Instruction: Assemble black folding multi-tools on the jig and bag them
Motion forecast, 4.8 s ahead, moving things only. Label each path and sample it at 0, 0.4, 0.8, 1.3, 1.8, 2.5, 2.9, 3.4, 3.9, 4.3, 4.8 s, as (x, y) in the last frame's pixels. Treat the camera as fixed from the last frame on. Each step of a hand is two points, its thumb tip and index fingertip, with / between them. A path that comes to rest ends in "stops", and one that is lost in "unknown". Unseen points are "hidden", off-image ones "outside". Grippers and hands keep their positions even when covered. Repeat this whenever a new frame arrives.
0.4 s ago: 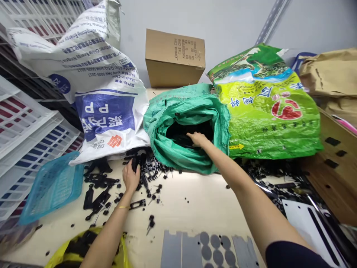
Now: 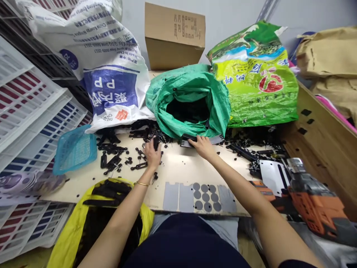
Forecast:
short black plastic link: hidden hidden (176, 162) (185, 181) (182, 182) (184, 181) (187, 182) stops
long black hinged body piece: (215, 140) (203, 149) (205, 144) (206, 176) (207, 181) (200, 183) (197, 184) (196, 185) (196, 185) (196, 185) (199, 192)
long glossy black body piece: (192, 138) (191, 149) stops
flat black notched plate: (190, 144) (193, 157) stops
left hand: (160, 145)/(154, 139) (176, 164)/(173, 156) (175, 167)/(175, 164) (188, 185)/(186, 173) (184, 184)/(185, 175) (188, 181)/(188, 176) (191, 182)/(191, 176) stops
right hand: (197, 145)/(189, 139) (202, 155)/(199, 153) (203, 151)/(210, 139) (207, 178)/(206, 172) (211, 186)/(203, 185) (201, 189)/(204, 181) (197, 189)/(195, 178) (196, 189)/(193, 176) (197, 190)/(194, 175) (196, 190)/(194, 176) (236, 189)/(231, 182)

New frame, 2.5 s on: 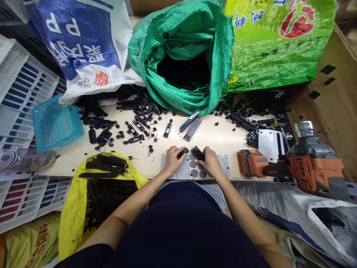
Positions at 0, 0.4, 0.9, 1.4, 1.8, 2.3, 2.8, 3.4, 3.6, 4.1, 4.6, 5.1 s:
short black plastic link: (182, 153) (185, 154) (187, 152) (188, 152) (188, 152) (186, 153) (182, 153) (182, 152) (179, 151) (178, 155) (196, 176) (190, 181)
long black hinged body piece: (198, 154) (195, 155) (194, 156) (194, 156) (194, 156) (197, 162) (193, 162) (193, 160) (191, 157) (191, 162) (201, 154) (196, 157)
black forked arm piece: hidden hidden hidden hidden hidden hidden hidden (235, 111) (235, 128) (216, 155) (211, 147) (220, 140)
left hand: (185, 153)/(186, 147) (188, 153)/(189, 148) (188, 151)/(190, 146) (191, 152)/(193, 147) (191, 151)/(193, 147) (189, 152)/(192, 147) (185, 152)/(187, 147) (184, 151)/(186, 146) (180, 151)/(182, 145) (185, 162)/(190, 156) (204, 157)/(200, 154) (201, 161)/(200, 159)
right hand: (199, 159)/(202, 152) (194, 159)/(193, 149) (194, 160)/(192, 148) (195, 161)/(192, 147) (193, 160)/(192, 148) (233, 159)/(230, 152) (239, 141)/(237, 135) (236, 112)/(236, 106) (240, 142)/(239, 129) (233, 144)/(228, 143) (205, 152)/(210, 154) (209, 149)/(211, 152)

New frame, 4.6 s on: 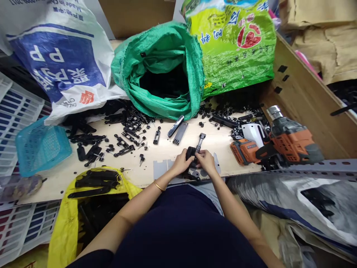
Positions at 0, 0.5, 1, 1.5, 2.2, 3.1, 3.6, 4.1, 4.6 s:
short black plastic link: (189, 176) (183, 181) (189, 189) (191, 194) (189, 193) (187, 190) (191, 193) (193, 203) (191, 197)
long black hinged body piece: (190, 154) (186, 158) (187, 162) (189, 164) (189, 159) (188, 158) (190, 161) (192, 167) (193, 165)
black forked arm piece: (199, 146) (204, 138) (200, 140) (204, 142) (210, 138) (212, 140) (208, 141) (204, 145) (206, 142)
left hand: (193, 156)/(190, 154) (191, 160)/(189, 158) (189, 168)/(188, 161) (188, 171)/(188, 161) (191, 164)/(191, 157) (192, 164)/(192, 159) (191, 167)/(191, 160) (190, 177)/(191, 167) (187, 174)/(189, 161)
right hand: (194, 152)/(199, 153) (195, 148)/(198, 150) (192, 150)/(194, 150) (194, 151)/(197, 152) (197, 146)/(201, 145) (201, 143)/(203, 147) (198, 145)/(201, 149) (194, 149)/(195, 155) (195, 147)/(197, 152)

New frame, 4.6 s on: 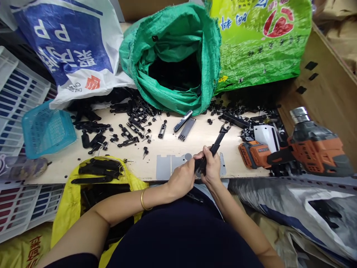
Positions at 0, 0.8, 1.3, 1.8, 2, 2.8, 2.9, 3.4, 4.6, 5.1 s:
short black plastic link: (193, 197) (170, 168) (170, 165) (174, 152) (175, 154) (174, 154) (175, 153) (175, 157) (174, 166) (170, 169)
long black hinged body piece: (198, 165) (187, 154) (189, 154) (190, 148) (187, 147) (186, 147) (187, 146) (188, 149) (190, 155) (189, 158)
black forked arm piece: (217, 143) (208, 151) (210, 150) (211, 153) (211, 153) (212, 156) (213, 156) stops
small black-headed pin: hidden hidden hidden hidden (148, 128) (170, 138) (169, 137) (174, 145) hidden hidden
left hand: (191, 174)/(195, 160) (184, 153)/(189, 149) (186, 151)/(190, 148) (178, 147)/(185, 139) (150, 133)/(152, 127) (173, 139)/(171, 135) (173, 139)/(171, 136) (173, 148)/(175, 144) (191, 166)/(188, 161) (189, 167)/(185, 161)
right hand: (204, 146)/(205, 152) (196, 157)/(196, 150) (194, 155)/(193, 148) (208, 115)/(207, 115) (216, 114)/(217, 115) (197, 147)/(198, 148) (198, 148)/(197, 148) (200, 158)/(199, 146) (202, 159)/(195, 149) (200, 161)/(193, 150)

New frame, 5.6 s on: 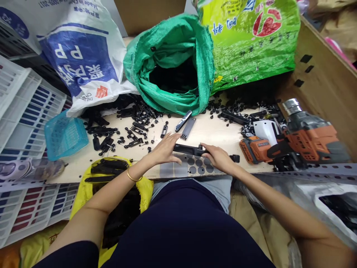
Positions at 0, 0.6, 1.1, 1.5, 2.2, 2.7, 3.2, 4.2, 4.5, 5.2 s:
short black slotted link: (165, 130) (165, 130) (165, 130) (165, 130) (165, 130) (165, 128) (185, 151) (188, 150) stops
long black hinged body piece: (187, 150) (181, 179) (175, 152) (173, 145) (185, 123) stops
long glossy black body piece: (184, 121) (184, 121) (184, 121) (185, 117) (194, 140) (200, 158) (203, 151) (196, 155) stops
flat black notched plate: (189, 128) (189, 128) (189, 128) (190, 121) (222, 121) (230, 131) stops
black forked arm piece: (221, 156) (200, 189) (187, 154) (178, 140) (186, 119) stops
left hand: (181, 164)/(185, 136) (183, 187)/(190, 170) (181, 164)/(178, 141) (178, 149)/(174, 136) (197, 125)/(195, 113) (162, 133)/(161, 129) (184, 153)/(186, 148) (188, 150)/(188, 146) stops
right hand: (202, 154)/(198, 144) (197, 189)/(205, 185) (186, 154)/(178, 156) (174, 135)/(172, 128) (220, 124)/(223, 117) (208, 157)/(198, 153) (200, 148)/(204, 147) (193, 156)/(193, 146) stops

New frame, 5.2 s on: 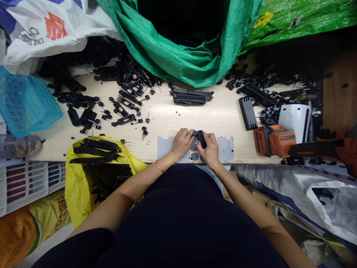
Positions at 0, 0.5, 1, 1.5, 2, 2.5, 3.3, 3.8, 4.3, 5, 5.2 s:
short black slotted link: (194, 134) (194, 133) (197, 134) (197, 134) (188, 131) (179, 127) (175, 129) (197, 159) (198, 173) (213, 188) (212, 188)
long glossy black body piece: (201, 139) (200, 139) (202, 139) (201, 138) (198, 142) (192, 135) (193, 139) (204, 131) (202, 143) (206, 156) (206, 158)
black forked arm piece: hidden hidden hidden hidden hidden (273, 70) (225, 127) (240, 124) (230, 121) (239, 130) (244, 131)
left hand: (193, 135)/(194, 131) (195, 135)/(196, 131) (199, 135)/(201, 130) (200, 133)/(202, 129) (189, 131)/(191, 126) (180, 126)/(181, 118) (189, 141)/(195, 134) (210, 136)/(207, 134) (204, 149)/(203, 140) (205, 164)/(208, 158) (204, 167)/(208, 159)
right hand: (199, 142)/(199, 131) (199, 143)/(199, 130) (199, 143)/(200, 129) (200, 142)/(202, 127) (211, 133)/(210, 121) (268, 62)/(265, 62) (223, 131)/(226, 135) (227, 125)/(230, 129) (215, 135)/(210, 139) (219, 138)/(215, 146) (222, 141)/(219, 149)

